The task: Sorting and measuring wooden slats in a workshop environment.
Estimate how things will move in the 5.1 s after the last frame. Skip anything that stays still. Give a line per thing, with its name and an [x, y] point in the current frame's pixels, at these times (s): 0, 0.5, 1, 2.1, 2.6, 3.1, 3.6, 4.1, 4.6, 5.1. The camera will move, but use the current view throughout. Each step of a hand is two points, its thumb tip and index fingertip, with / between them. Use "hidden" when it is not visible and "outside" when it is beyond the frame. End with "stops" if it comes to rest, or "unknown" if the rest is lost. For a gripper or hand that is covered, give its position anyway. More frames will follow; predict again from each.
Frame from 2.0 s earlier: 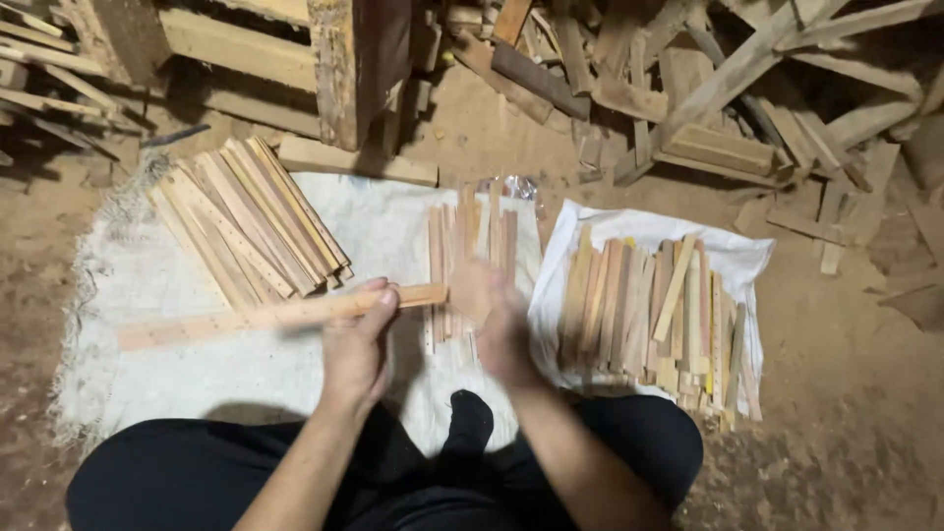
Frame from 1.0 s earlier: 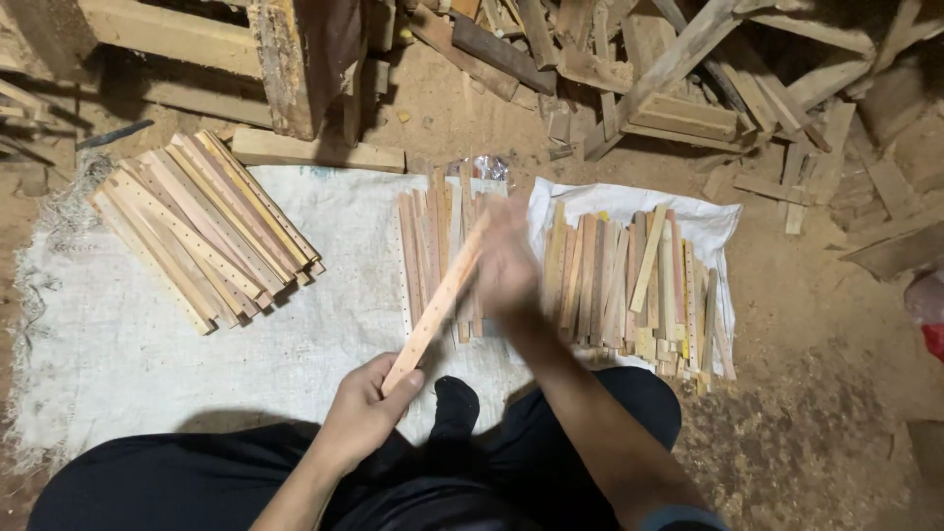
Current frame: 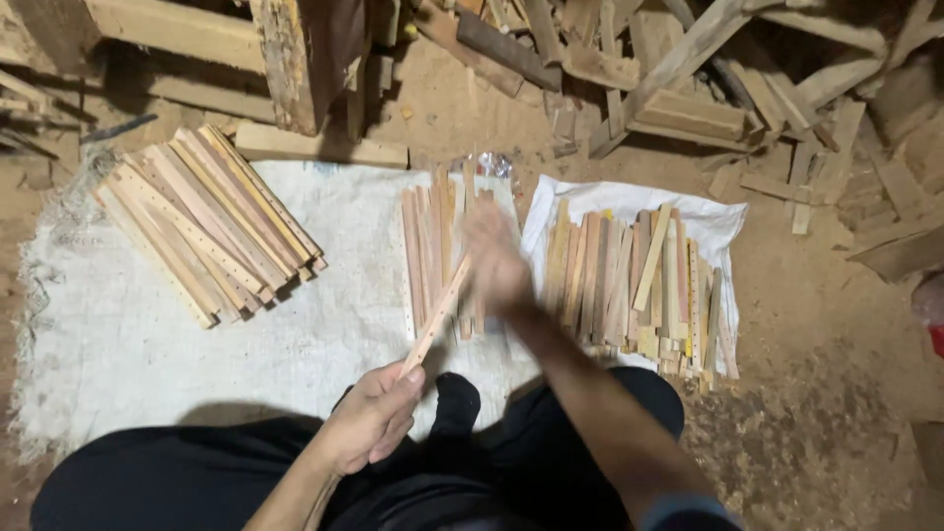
light orange wooden slat with holes: [447, 299] [442, 291] [448, 315] [437, 285] [255, 243] [424, 288] [440, 269] [426, 280] [417, 277] [301, 246]
left hand: [422, 373]/[418, 399] [413, 356]/[444, 378] [408, 368]/[429, 419] [418, 347]/[426, 399] [373, 288]/[369, 272] [329, 339]/[337, 321] [418, 347]/[410, 364] [371, 353]/[375, 318] [352, 339]/[357, 309] [306, 315]/[313, 311]
right hand: [472, 253]/[454, 237] [447, 274]/[441, 253] [489, 232]/[483, 208] [447, 254]/[442, 240] [460, 247]/[449, 238] [517, 229]/[510, 220] [406, 317]/[391, 296] [455, 246]/[443, 235] [443, 260]/[423, 244] [388, 271]/[370, 264]

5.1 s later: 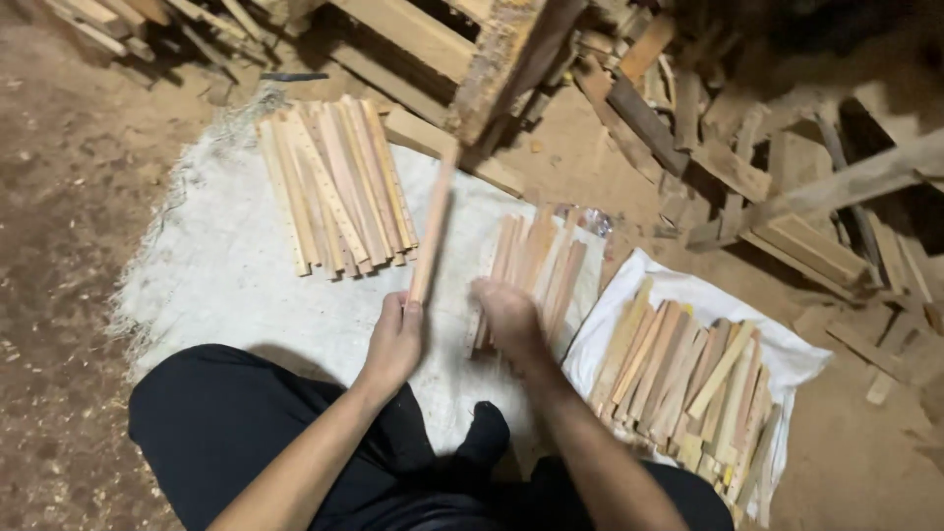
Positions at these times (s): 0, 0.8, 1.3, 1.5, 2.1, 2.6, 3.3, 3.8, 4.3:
light orange wooden slat with holes: [432, 236] [374, 173] hidden hidden hidden hidden hidden hidden hidden
pinkish wooden slat: hidden hidden hidden [567, 293] [567, 293] [568, 290] [607, 298] [615, 293] [584, 332]
small brown piece of sandpaper: hidden hidden hidden [566, 340] [570, 333] [581, 330] [584, 324] hidden hidden
left hand: [415, 300]/[415, 297] [394, 229]/[381, 224] [466, 293]/[467, 298] [523, 327]/[522, 332] [553, 350]/[545, 336] [554, 357]/[544, 327] [571, 331]/[572, 343] [558, 350]/[562, 357] [521, 389]/[522, 391]
right hand: [495, 288]/[478, 274] [386, 252]/[394, 249] [513, 286]/[505, 286] [574, 324]/[566, 323] [588, 325]/[581, 324] [597, 325]/[590, 324] [600, 309]/[589, 310] [663, 312]/[673, 288] [536, 350]/[530, 351]

